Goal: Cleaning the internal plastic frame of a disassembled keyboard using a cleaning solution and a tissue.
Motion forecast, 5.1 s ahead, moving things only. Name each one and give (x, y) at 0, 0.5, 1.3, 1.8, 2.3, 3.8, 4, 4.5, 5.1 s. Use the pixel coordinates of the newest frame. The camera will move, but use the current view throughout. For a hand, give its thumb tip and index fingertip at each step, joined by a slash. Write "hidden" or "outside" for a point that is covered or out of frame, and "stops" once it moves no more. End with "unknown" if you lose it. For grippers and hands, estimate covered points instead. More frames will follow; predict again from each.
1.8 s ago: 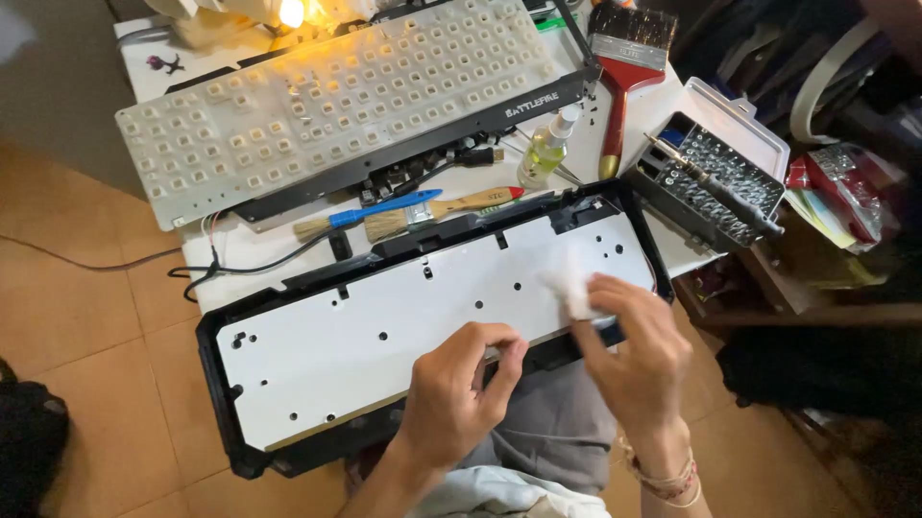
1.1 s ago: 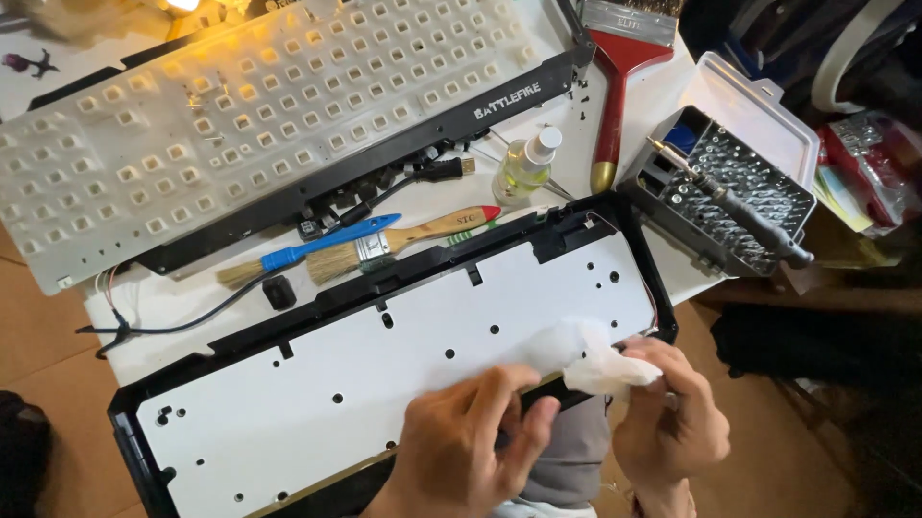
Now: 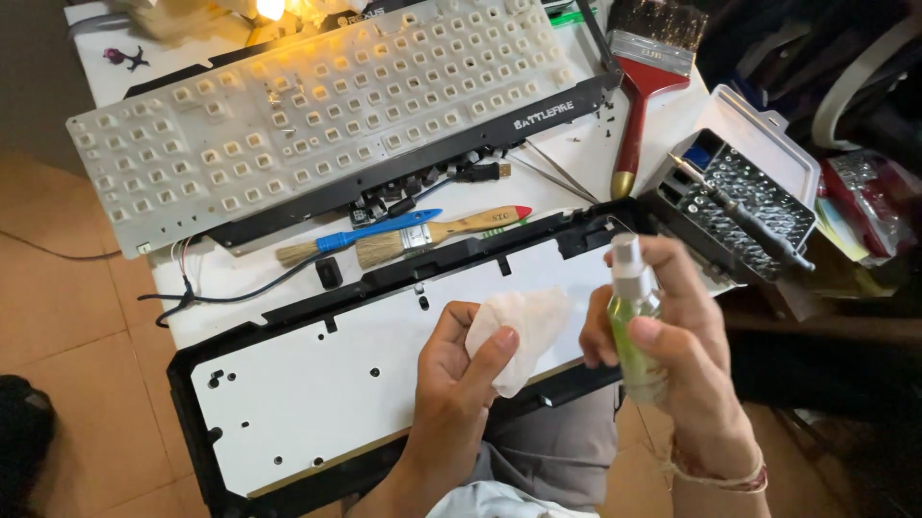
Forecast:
white tissue: (519, 331) (534, 366) (568, 417) (541, 372) (548, 377) (540, 418) (535, 413) (561, 407) (588, 368)
small spray bottle: (637, 328) (642, 438) (669, 393) (659, 386) (642, 388) (644, 473) (609, 456) (601, 446) (694, 352)
left hand: (508, 331)/(494, 332) (521, 349)/(538, 335) (575, 421)/(558, 391) (524, 351)/(560, 340) (542, 397)/(520, 398) (540, 381)/(551, 363) (532, 362)/(557, 354) (555, 374)/(579, 393) (592, 329)/(599, 306)
right hand: (630, 321)/(616, 276) (670, 418)/(578, 359) (631, 401)/(656, 365) (601, 408)/(639, 352) (613, 383)/(620, 346) (650, 472)/(629, 377) (572, 446)/(574, 393) (570, 426)/(574, 391) (695, 356)/(721, 282)

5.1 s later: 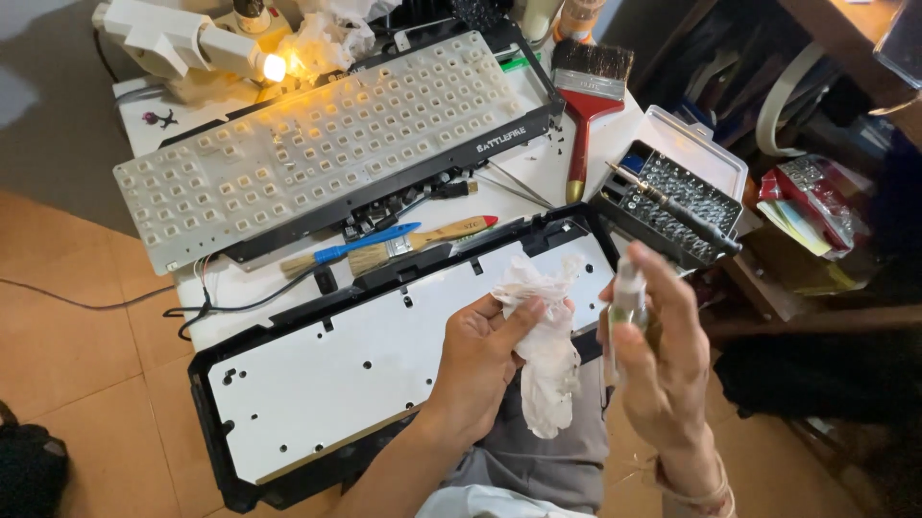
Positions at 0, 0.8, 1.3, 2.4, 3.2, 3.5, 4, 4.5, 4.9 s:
white tissue: (545, 338) (535, 287) (547, 288) (567, 330) (575, 324) (593, 289) (544, 219) (558, 227) (542, 236)
small spray bottle: (627, 314) (556, 154) (552, 147) stops
left hand: (542, 303)/(552, 288) (520, 255)/(534, 250) (533, 274)/(551, 265) (541, 343)/(519, 295) (533, 299)/(522, 288) (526, 306)/(518, 286) (535, 308)/(513, 272) (534, 303)/(505, 260) (532, 301)/(503, 257)
right hand: (623, 313)/(635, 250) (542, 157)/(561, 117) (561, 315)/(570, 277) (582, 338)/(576, 326) (554, 322)/(568, 290) (588, 280)/(593, 274) (539, 241)/(531, 225) (549, 228)/(553, 211) (528, 233)/(540, 243)

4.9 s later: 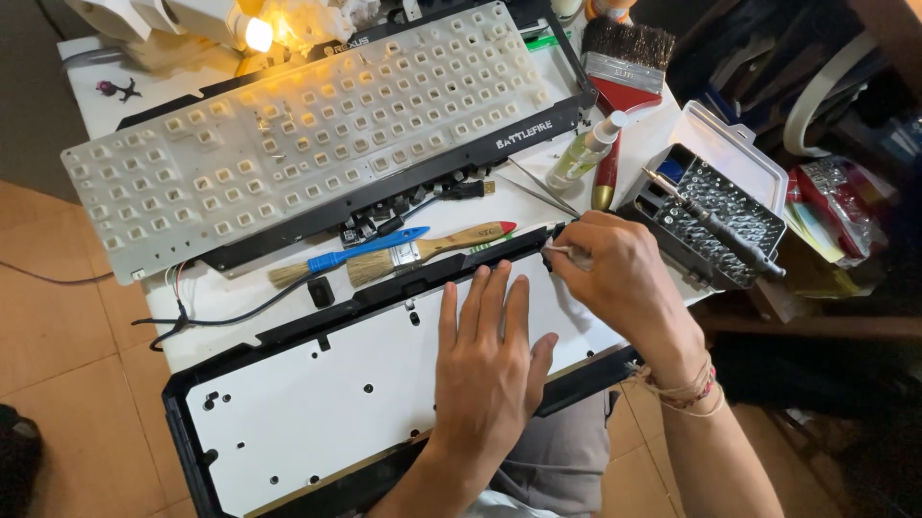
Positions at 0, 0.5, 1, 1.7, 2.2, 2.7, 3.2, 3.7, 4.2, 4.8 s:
white tissue: (566, 253) (581, 249) (564, 261) (563, 261) (589, 284) (660, 254) (594, 243) (628, 310) (633, 294) (642, 288)
black plastic keyboard bottom case: (418, 373) (418, 373) (418, 373) (418, 373) (422, 375) (414, 374) (399, 377) stops
left hand: (555, 331)/(523, 279) (554, 331)/(522, 279) (557, 331)/(517, 276) (556, 331)/(515, 275) (555, 334)/(522, 279) (576, 354)/(513, 274) (565, 351)/(501, 275) (604, 313)/(577, 262) (612, 321)/(605, 266) (605, 322)/(594, 271)
right hand: (550, 249)/(563, 260) (578, 252)/(573, 237) (569, 260)/(565, 255) (558, 262)/(546, 251) (590, 260)/(584, 259) (668, 257)/(667, 248) (577, 242)/(599, 231) (610, 276)/(602, 271) (628, 257)/(630, 248) (655, 250)/(654, 246)

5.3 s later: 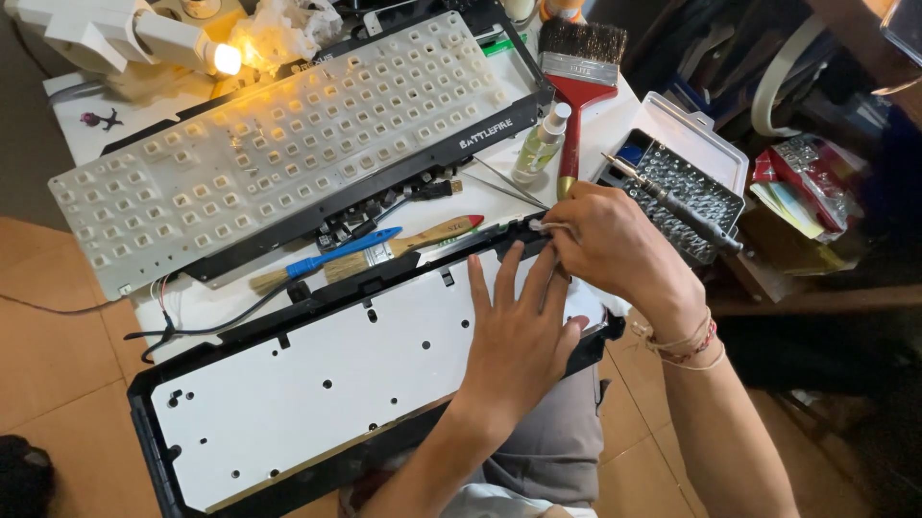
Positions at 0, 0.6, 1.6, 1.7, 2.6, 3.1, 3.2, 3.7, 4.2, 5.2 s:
white tissue: (583, 295) (604, 312) (613, 400) (598, 382) (525, 427) (535, 423) (539, 413) (460, 434) (454, 462) (365, 484)
black plastic keyboard bottom case: (379, 370) (370, 373) (371, 378) (371, 375) (372, 377) (402, 363) (404, 360) (403, 367) (385, 387) (338, 433)
left hand: (582, 316)/(566, 270) (574, 331)/(524, 262) (536, 409)/(518, 329) (511, 446)/(500, 341) (486, 415)/(467, 333) (505, 415)/(479, 343) (473, 440)/(440, 366) (356, 499)/(244, 429) (342, 509)/(188, 465) outside
right hand: (558, 230)/(552, 241) (567, 243)/(573, 254) (593, 354)/(585, 338) (593, 360)/(589, 345) (549, 408)/(533, 388) (563, 396)/(541, 385) (558, 402)/(540, 382) (478, 441)/(459, 426) (487, 440)/(461, 418) (403, 481)/(357, 471)

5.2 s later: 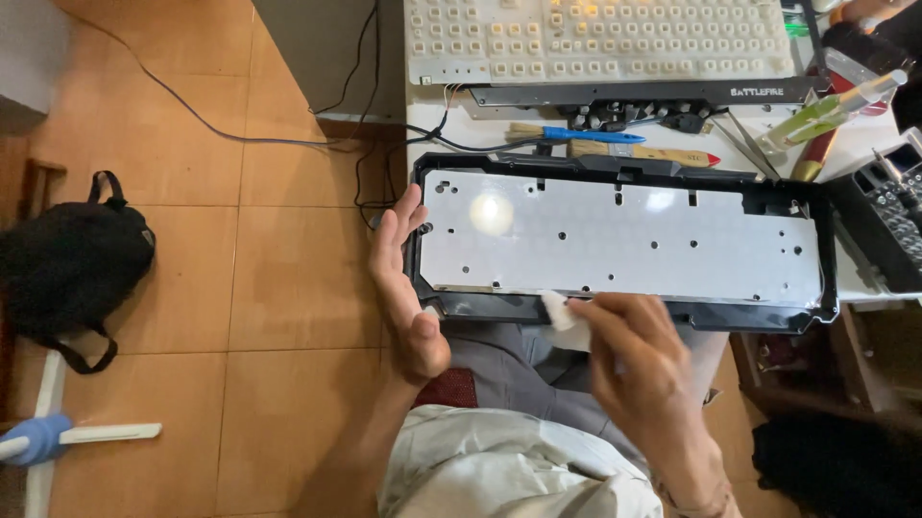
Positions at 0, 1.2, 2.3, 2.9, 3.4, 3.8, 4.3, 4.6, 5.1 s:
white tissue: (566, 322) (722, 268) (757, 225) (748, 43) (715, 25) (707, 32) (738, 118) (770, 230) (771, 253)
white keyboard backing sheet with holes: (617, 240) (619, 242) (614, 234) (586, 94) (589, 59) (584, 55) (601, 57) stops
left hand: (422, 320)/(390, 217) (535, 230)/(495, 176) (443, 182)/(448, 151) (369, 54)/(376, 38) outside (452, 8)/outside (721, 144)/(705, 90) (784, 201)/(789, 190) (771, 201)/(756, 195)
right hand: (597, 337)/(574, 304) (772, 234)/(765, 239) (818, 172)/(801, 200) outside outside outside (756, 112)/(736, 118) (796, 207)/(796, 191) (804, 251)/(801, 237)

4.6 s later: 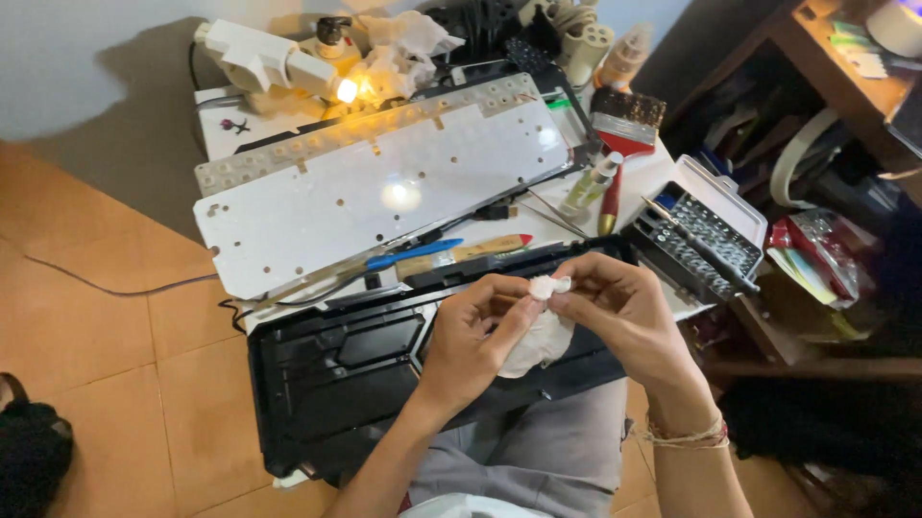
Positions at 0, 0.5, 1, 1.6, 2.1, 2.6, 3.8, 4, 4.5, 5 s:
white tissue: (539, 328) (557, 337) (568, 359) (575, 367) (568, 342) (559, 295) (572, 304) stops
left hand: (536, 305)/(541, 291) (540, 295)/(536, 285) (551, 334)/(556, 312) (586, 339)/(593, 337) (579, 316)/(567, 293) (573, 302)/(589, 277) (563, 273)/(559, 269) (553, 274)/(564, 269) (559, 282)/(559, 277) (564, 278)/(556, 270)
right hand: (554, 301)/(553, 284) (579, 331)/(576, 316) (585, 353)/(585, 328) (590, 345)/(603, 341) (597, 325)/(613, 298) (579, 281)/(582, 261) (592, 273)/(589, 273) (581, 280)/(575, 273) (574, 299)/(579, 298) (586, 287)/(588, 293)

